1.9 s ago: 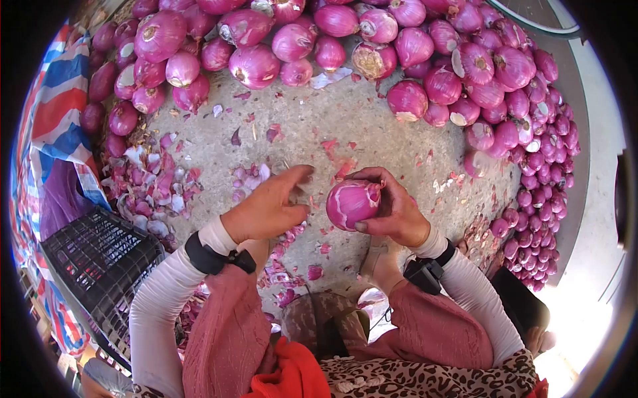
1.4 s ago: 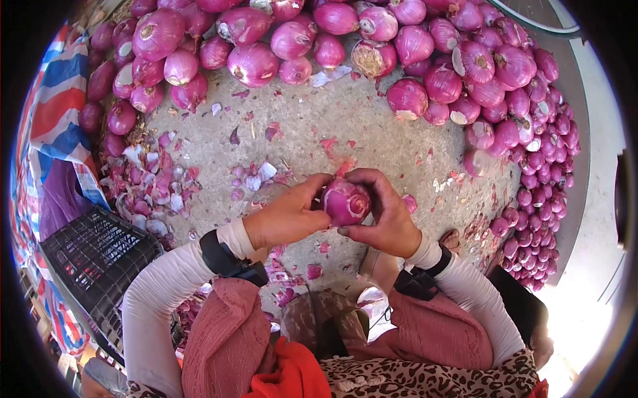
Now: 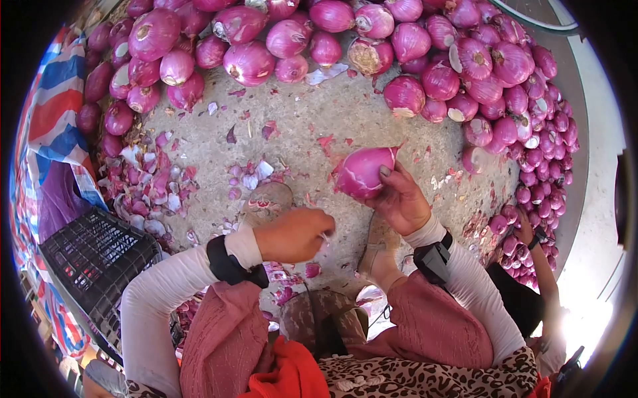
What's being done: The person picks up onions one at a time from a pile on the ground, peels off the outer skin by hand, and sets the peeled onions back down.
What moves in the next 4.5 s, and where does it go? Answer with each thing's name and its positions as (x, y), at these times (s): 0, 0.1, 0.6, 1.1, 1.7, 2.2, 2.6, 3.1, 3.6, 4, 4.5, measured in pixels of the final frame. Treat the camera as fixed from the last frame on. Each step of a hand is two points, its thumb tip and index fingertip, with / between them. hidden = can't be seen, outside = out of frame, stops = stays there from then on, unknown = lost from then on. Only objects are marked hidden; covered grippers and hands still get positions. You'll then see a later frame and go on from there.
oval red onion: (365, 173) (361, 176) (349, 194) (350, 204) (347, 210) (350, 205) (350, 205) (352, 210) (365, 192) (358, 199) (357, 201)
left hand: (325, 241)/(327, 229) (318, 225)/(321, 204) (335, 211)/(333, 184) (329, 215)/(332, 194) (326, 206)/(322, 198) (331, 210)/(328, 200) (324, 198)/(320, 187) (304, 193)/(298, 184) (333, 198)/(329, 189) (338, 210)/(347, 184) (333, 212)/(342, 198)
right hand: (381, 173)/(371, 152) (379, 178)/(365, 154) (344, 222)/(348, 163) (339, 229)/(347, 180) (337, 234)/(347, 183) (340, 227)/(351, 178) (343, 229)/(350, 179) (360, 228)/(353, 182) (364, 218)/(371, 164) (350, 227)/(362, 173) (350, 227)/(361, 176)

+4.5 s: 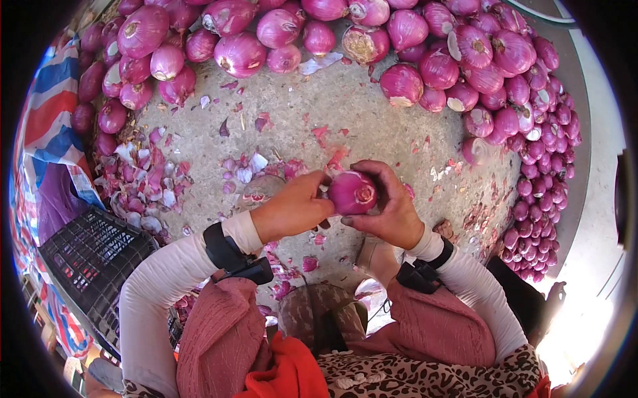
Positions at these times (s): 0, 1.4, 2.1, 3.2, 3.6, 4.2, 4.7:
oval red onion: (352, 193) (356, 186) (353, 193) (356, 204) (358, 204) (374, 194) (384, 183)
left hand: (327, 205)/(337, 190) (336, 213)/(343, 183) (315, 199)/(333, 177) (334, 210)/(339, 192) (327, 204)/(334, 194) (322, 200)/(326, 195) (335, 219)/(333, 208)
right hand: (345, 220)/(355, 167) (375, 187)/(352, 164) (357, 207)/(353, 167) (347, 235)/(347, 180) (349, 234)/(352, 179) (388, 203)/(370, 170) (397, 189)/(382, 157)

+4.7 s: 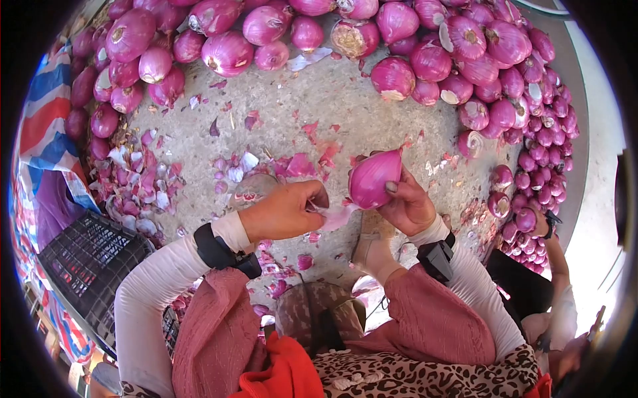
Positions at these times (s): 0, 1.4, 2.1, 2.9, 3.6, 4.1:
oval red onion: (375, 179) (354, 194) (356, 197) (363, 198) (362, 194) (359, 184)
left hand: (325, 217)/(324, 205) (330, 203)/(335, 190) (314, 204)/(312, 202) (290, 197)/(299, 163) (331, 220)/(336, 197) (332, 195)/(333, 176)
right hand: (388, 185)/(373, 153) (360, 221)/(352, 163) (359, 208)/(351, 169) (379, 217)/(358, 172) (393, 191)/(356, 166) (393, 176)/(352, 165)

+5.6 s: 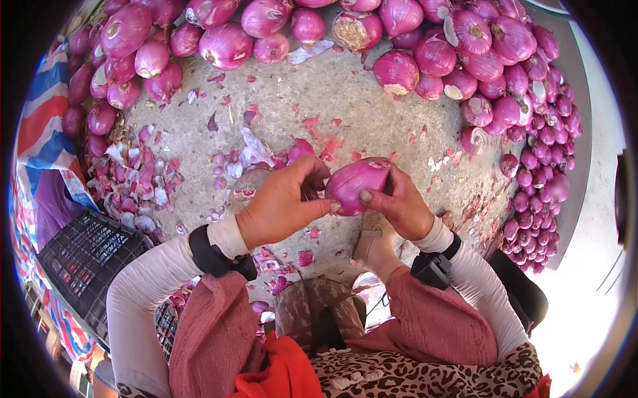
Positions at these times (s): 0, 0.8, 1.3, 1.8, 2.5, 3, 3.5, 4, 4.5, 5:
oval red onion: (357, 186) (348, 192) (327, 193) (380, 197) hidden hidden hidden hidden hidden hidden
large red onion with white root patch: (396, 73) (396, 73) (396, 73) (396, 73) (396, 73) (390, 74) (384, 83) (348, 185) (362, 202) (375, 198)
left hand: (332, 207)/(330, 178) (318, 197)/(317, 190) (292, 189)/(288, 185) (283, 194)/(285, 185) (196, 190)/(194, 187) (231, 183)/(228, 175) (265, 190)/(262, 179) (319, 176)/(327, 159) (328, 178)/(330, 175) (340, 195)/(338, 183)
right hand: (364, 192)/(363, 158) (349, 214)/(356, 159) (328, 219)/(335, 161) (391, 211)/(378, 189) (424, 171)/(418, 147) (395, 92)/(385, 56) (385, 99)/(385, 62) (384, 179)/(346, 155) (405, 192)/(350, 163) (400, 209)/(362, 159)

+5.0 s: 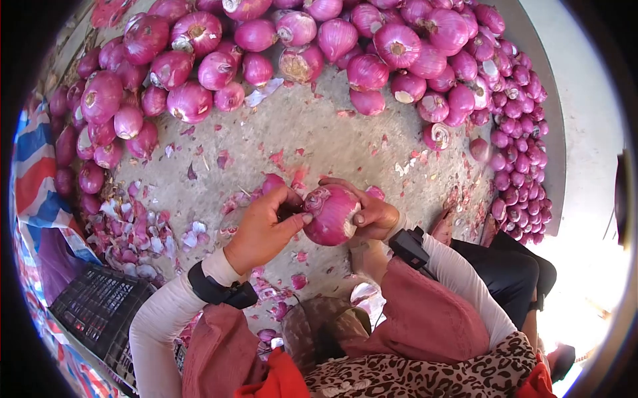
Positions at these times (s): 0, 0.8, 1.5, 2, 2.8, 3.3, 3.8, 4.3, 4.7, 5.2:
large red onion with white root patch: (331, 214) (361, 211) (405, 208) (553, 188) hidden hidden hidden hidden hidden hidden
small pinkish red onion: (367, 100) (367, 100) (367, 100) (367, 100) (371, 100) (369, 125) (383, 147) (355, 201) (350, 213) (347, 213)
left hand: (305, 218)/(302, 208) (314, 216)/(312, 213) (310, 223)/(310, 222) (275, 221)/(273, 219) (269, 215)/(269, 213) (269, 215)/(269, 213) (270, 214)/(270, 213) (324, 196)/(319, 206) (322, 216)/(310, 228) (319, 225)/(304, 233)
right hand: (358, 219)/(321, 182) (351, 208)/(332, 192) (372, 210)/(358, 190) (518, 195)/(519, 198) (369, 115)/(390, 89) (367, 130)/(373, 119) (395, 147)/(371, 146) (356, 202)/(333, 186) (343, 229)/(324, 203) (337, 241)/(324, 201)

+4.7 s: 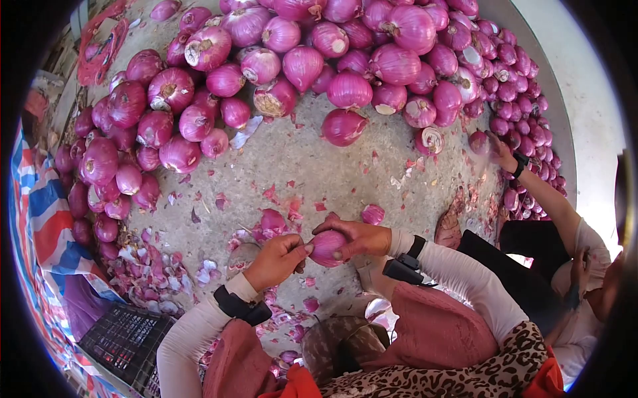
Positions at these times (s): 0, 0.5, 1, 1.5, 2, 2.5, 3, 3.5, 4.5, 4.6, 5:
small pinkish red onion: (328, 248) (325, 248) (329, 251) (368, 233) (571, 149) hidden hidden hidden hidden hidden hidden
dark glossy red onion: (342, 126) (342, 126) (342, 126) (342, 126) (342, 126) (342, 126) (341, 127) (342, 145) (332, 159) stops
left hand: (311, 247)/(302, 260) (311, 256)/(299, 265) (313, 261)/(301, 270) (279, 255)/(269, 258) (274, 251)/(265, 255) (270, 249)/(265, 253) stops
right hand: (333, 258)/(316, 233) (331, 269)/(316, 231) (334, 271)/(320, 236) (358, 248)/(352, 222) (526, 164)/(526, 161) (363, 147)/(378, 127) (338, 125)/(351, 114) (334, 163)/(356, 125) (331, 182)/(340, 137) (330, 182)/(339, 138) (323, 179)/(338, 137)

